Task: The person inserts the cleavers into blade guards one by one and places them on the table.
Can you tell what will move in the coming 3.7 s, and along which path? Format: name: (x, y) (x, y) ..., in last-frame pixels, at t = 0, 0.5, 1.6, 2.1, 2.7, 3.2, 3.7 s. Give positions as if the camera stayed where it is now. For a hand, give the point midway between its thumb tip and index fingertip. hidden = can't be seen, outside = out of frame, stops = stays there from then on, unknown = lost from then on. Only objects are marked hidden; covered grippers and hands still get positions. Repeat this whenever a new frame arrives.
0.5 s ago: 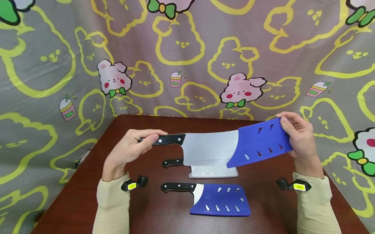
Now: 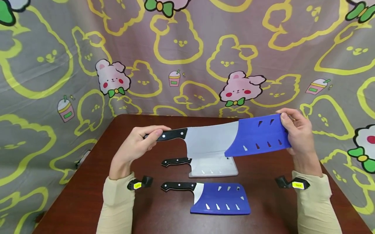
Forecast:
steel cleaver with black handle: (203, 137) (207, 140) (218, 139) (224, 150) (231, 154) (238, 153) (255, 148)
blue plastic blade guard: (260, 135) (251, 140) (237, 141) (241, 157) (246, 160) (253, 160) (266, 159)
left hand: (165, 134) (170, 135) (181, 133) (190, 138) (195, 143) (187, 141) (167, 138)
right hand: (281, 114) (269, 117) (250, 125) (243, 146) (247, 151) (256, 150) (271, 148)

